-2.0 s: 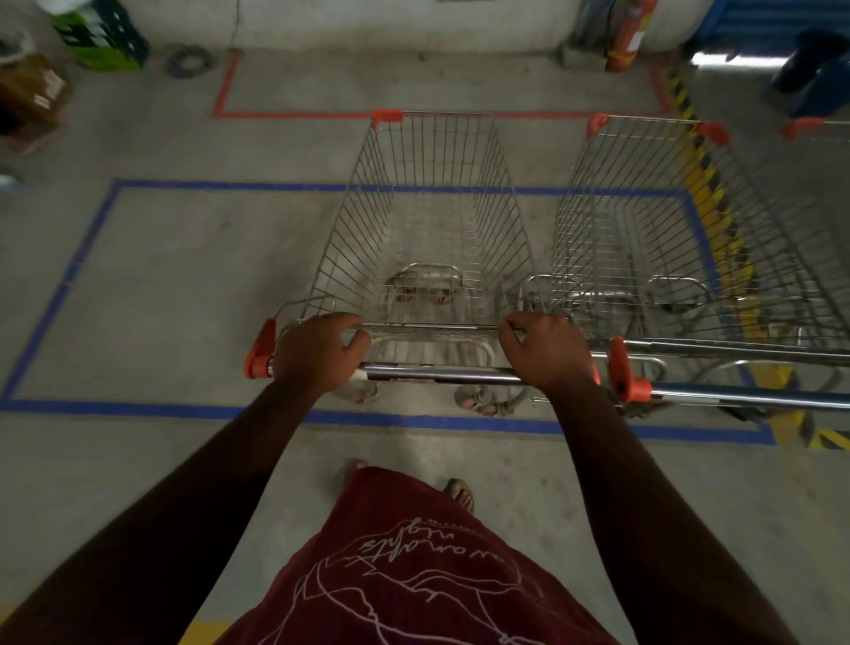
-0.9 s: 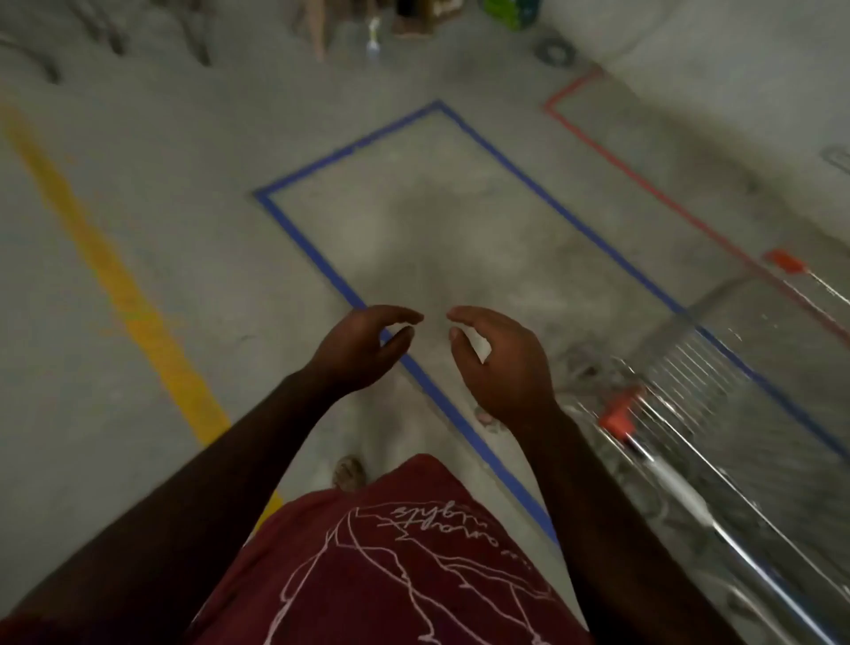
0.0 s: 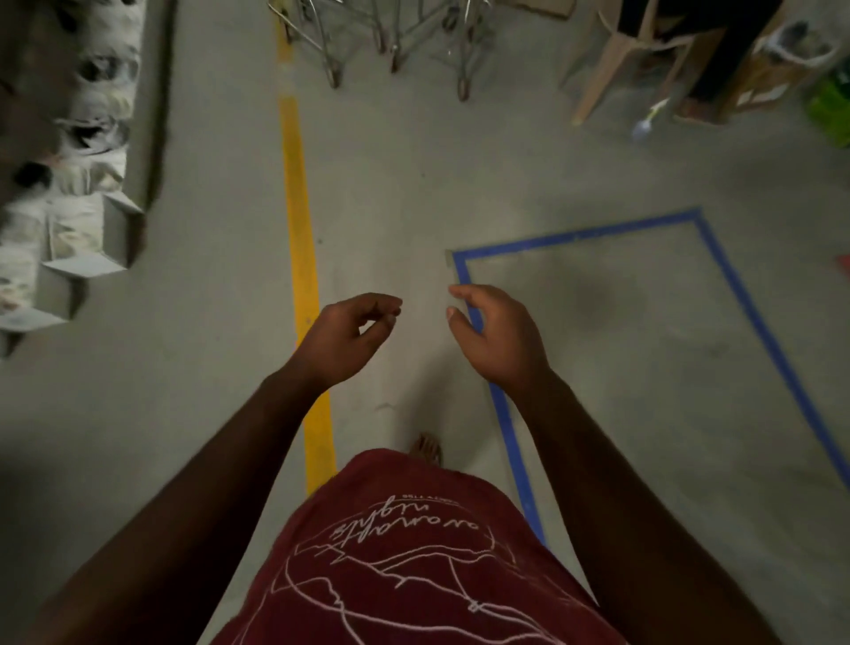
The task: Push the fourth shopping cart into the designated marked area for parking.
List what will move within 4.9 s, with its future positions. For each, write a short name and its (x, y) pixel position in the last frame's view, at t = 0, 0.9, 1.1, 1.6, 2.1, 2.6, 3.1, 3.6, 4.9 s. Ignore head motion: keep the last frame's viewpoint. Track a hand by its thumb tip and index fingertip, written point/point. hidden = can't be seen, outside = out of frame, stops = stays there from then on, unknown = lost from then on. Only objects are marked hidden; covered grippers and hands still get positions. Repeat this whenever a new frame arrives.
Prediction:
wire shopping cart with two orange front corners: (438, 29) (438, 29) (438, 29) (438, 29) (438, 29) (438, 29) outside outside (468, 32)
left hand: (389, 317)/(398, 304) outside outside outside outside outside outside outside outside
right hand: (453, 307)/(453, 287) outside outside outside outside outside outside outside outside

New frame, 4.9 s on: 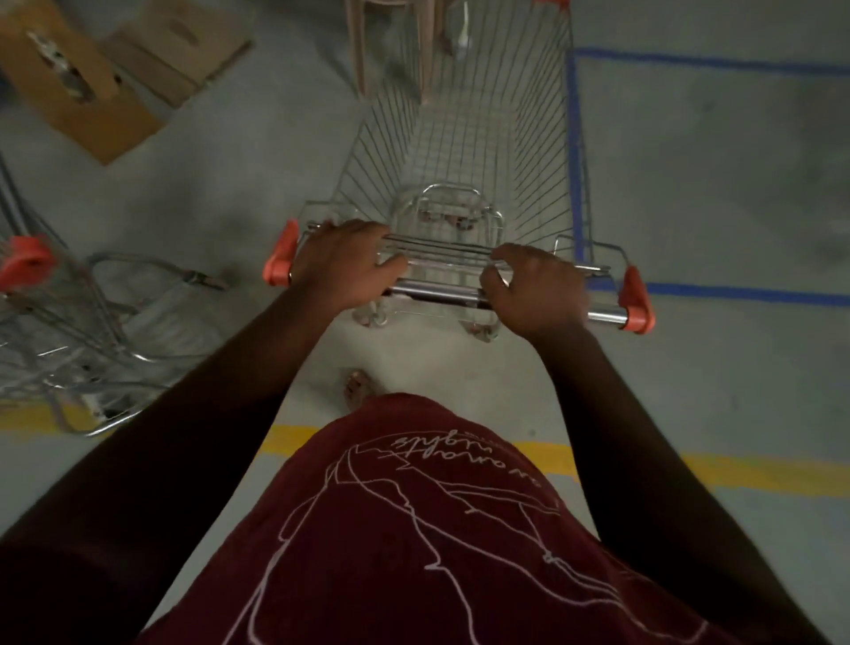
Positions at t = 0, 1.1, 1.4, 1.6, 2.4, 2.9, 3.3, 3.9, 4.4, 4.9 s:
wire shopping cart with two orange front corners: (465, 153) (754, 180) (822, 164) outside outside outside outside outside outside outside
left hand: (405, 259)/(387, 231) (817, 278)/(770, 249) outside outside outside outside outside outside outside outside
right hand: (487, 269)/(495, 259) outside outside outside outside outside outside outside outside outside

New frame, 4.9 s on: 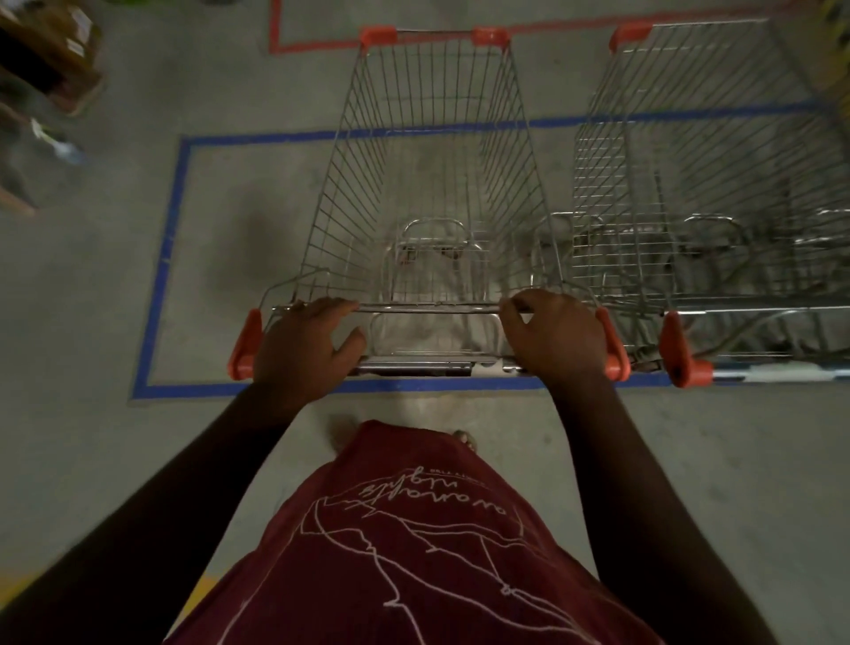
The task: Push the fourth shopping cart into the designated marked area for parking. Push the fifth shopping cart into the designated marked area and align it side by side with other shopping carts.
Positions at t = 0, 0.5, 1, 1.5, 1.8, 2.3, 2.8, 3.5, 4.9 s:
wire shopping cart with two orange front corners: (432, 202) (443, 220) (445, 221) (445, 224) (436, 229) (505, 199) (505, 199) (505, 199) hidden
left hand: (359, 330)/(352, 306) (377, 333)/(369, 314) (378, 330)/(368, 307) (380, 334)/(368, 309) (379, 336)/(368, 312) (258, 366)/(268, 338) outside outside outside
right hand: (505, 294)/(512, 306) (527, 302)/(531, 308) (524, 297)/(527, 309) (526, 301)/(529, 311) (529, 301)/(530, 309) (317, 344)/(316, 328) outside outside outside

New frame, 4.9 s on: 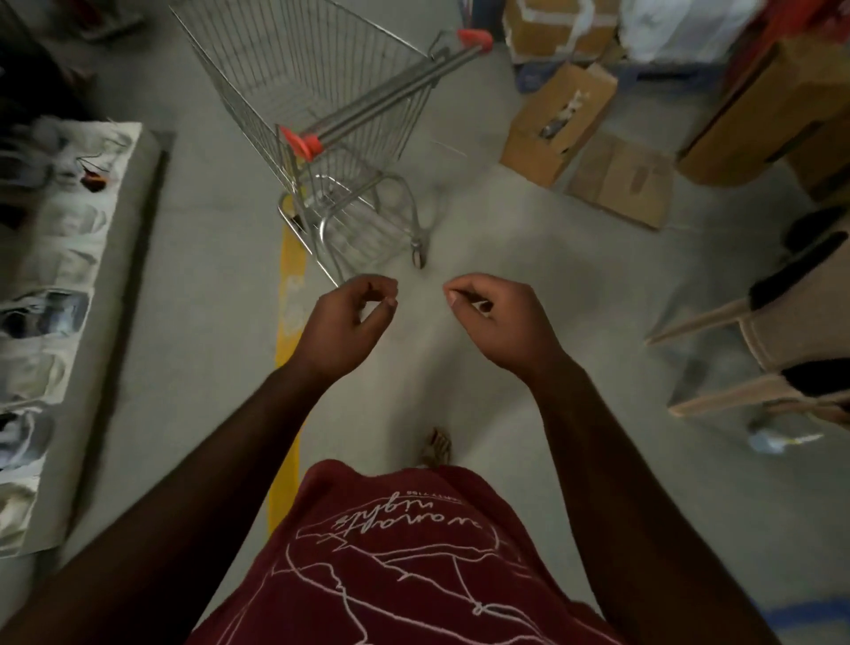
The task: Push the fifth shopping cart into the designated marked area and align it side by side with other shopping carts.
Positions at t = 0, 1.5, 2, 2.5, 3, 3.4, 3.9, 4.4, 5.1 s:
wire shopping cart with one orange front corner: (325, 106) (316, 18) (353, 37) (412, 78) (415, 112) (399, 160) (370, 291) (379, 425) outside
left hand: (388, 301)/(393, 294) (366, 108)/(355, 85) (369, 142)/(360, 114) (401, 150)/(381, 154) (362, 175)/(357, 189) (322, 212)/(312, 221) (279, 320)/(300, 321) (250, 446)/(283, 425) outside/(349, 597)
right hand: (454, 294)/(448, 290) (399, 82)/(398, 75) (404, 111)/(415, 106) (428, 159)/(449, 163) (406, 195)/(437, 206) (348, 246)/(391, 261) (297, 384)/(338, 396) (247, 534)/(275, 548) outside

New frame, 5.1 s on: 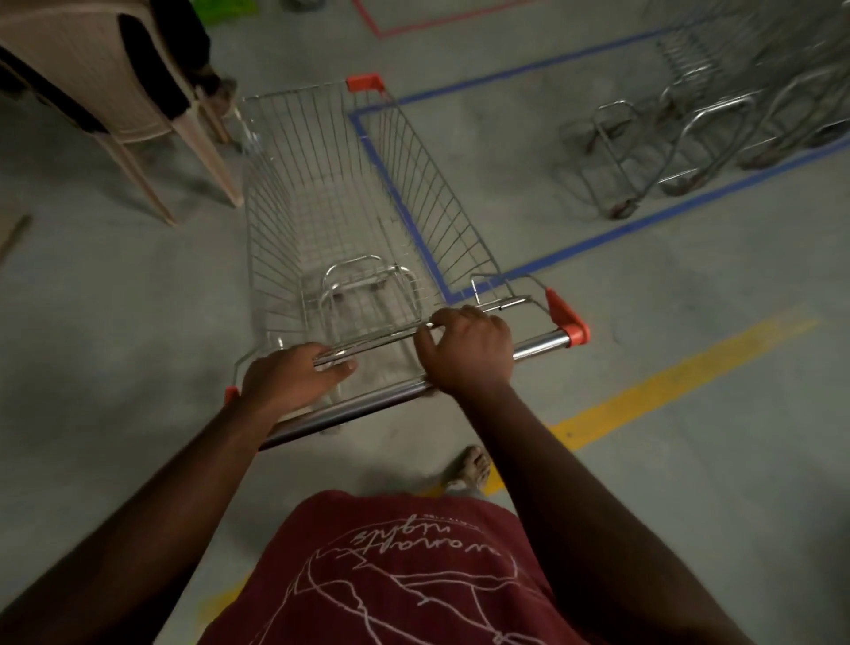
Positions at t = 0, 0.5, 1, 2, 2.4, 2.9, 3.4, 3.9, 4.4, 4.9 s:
wire shopping cart with one orange front corner: (356, 242) (450, 158) (501, 73) outside outside outside outside outside outside outside
left hand: (359, 359)/(334, 361) (503, 244)/(479, 252) (545, 142)/(523, 165) (661, 55)/(609, 69) (675, 35)/(630, 42) (708, 9)/(659, 17) (759, 2)/(713, 19) (773, 5)/(730, 11) (777, 9)/(732, 16) (787, 12)/(754, 16)
right hand: (426, 327)/(438, 325) (542, 222)/(544, 232) (584, 148)/(580, 147) (665, 60)/(651, 67) (688, 37)/(675, 46) (723, 7)/(702, 30) outside/(752, 14) outside/(771, 23) (791, 10)/(783, 33) outside/(814, 15)

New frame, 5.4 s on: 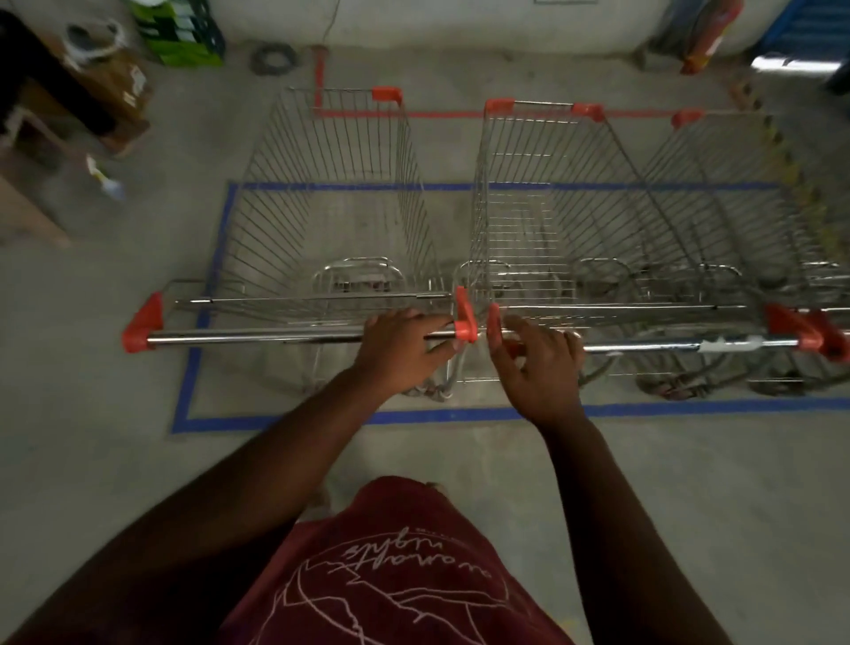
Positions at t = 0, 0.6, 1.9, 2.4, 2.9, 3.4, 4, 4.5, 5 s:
wire shopping cart with two orange front corners: (571, 237) (560, 235) (560, 229) (574, 237) (580, 237) (581, 236) (595, 228) stops
wire shopping cart with one orange front corner: (335, 229) (352, 235) (358, 233) (360, 230) (357, 230) (358, 231) (369, 232) stops
left hand: (458, 343)/(447, 326) (479, 362)/(463, 343) (493, 366)/(466, 335) (498, 360)/(469, 332) (499, 362)/(471, 333) (501, 363)/(467, 339) (536, 336)/(521, 308) (669, 332)/(666, 304) (787, 350)/(782, 321)
right hand: (499, 340)/(504, 325) (499, 349)/(497, 337) (515, 357)/(502, 337) (497, 357)/(504, 341) (505, 357)/(507, 342) (510, 360)/(509, 343) (581, 341)/(573, 325) (706, 321)/(693, 311) (836, 326)/(821, 314)

